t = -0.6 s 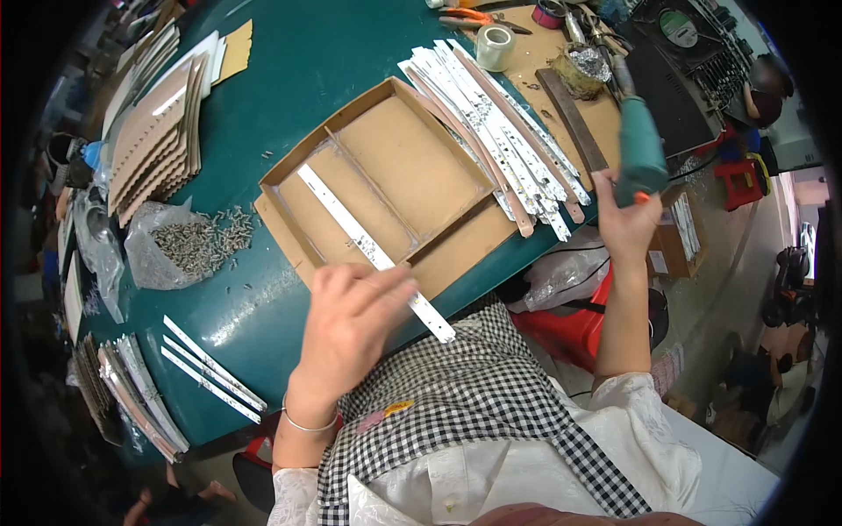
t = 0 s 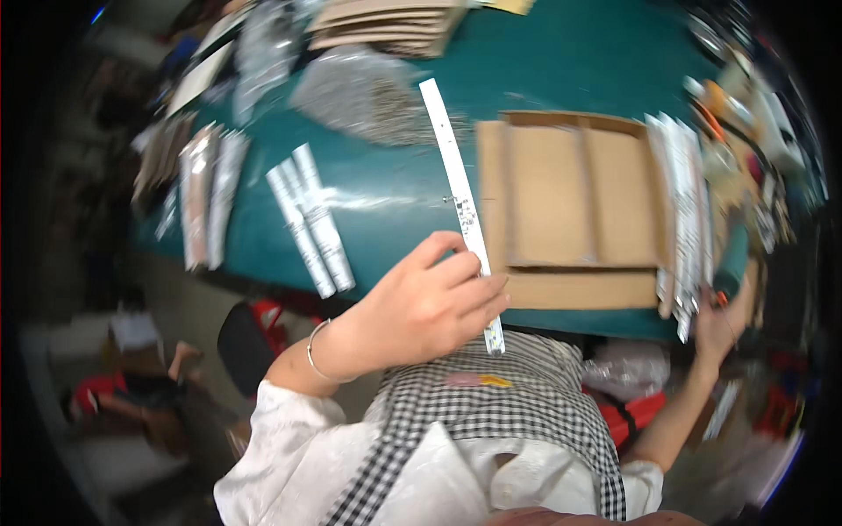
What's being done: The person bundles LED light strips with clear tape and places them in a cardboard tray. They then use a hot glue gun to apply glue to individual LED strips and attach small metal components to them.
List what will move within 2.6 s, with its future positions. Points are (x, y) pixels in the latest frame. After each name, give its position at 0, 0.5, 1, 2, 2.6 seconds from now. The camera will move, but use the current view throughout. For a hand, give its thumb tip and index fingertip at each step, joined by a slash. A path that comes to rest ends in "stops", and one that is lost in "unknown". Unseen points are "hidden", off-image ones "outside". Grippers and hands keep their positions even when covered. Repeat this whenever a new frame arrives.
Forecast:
green hot glue gun: (732, 256) (768, 270) (704, 299) (648, 279) (643, 248)
white LED strip: (464, 210) (320, 218) stops
white LED strip: hidden hidden (621, 202) (551, 230) (553, 231)
left hand: (473, 315)/(496, 292) (289, 269)/(300, 260) (287, 266)/(297, 253) (438, 195)/(436, 185) (552, 281)/(573, 244)
right hand: (710, 283)/(738, 267) (731, 288)/(744, 287) (661, 320)/(689, 295) (588, 306)/(613, 286) (574, 290)/(607, 247)

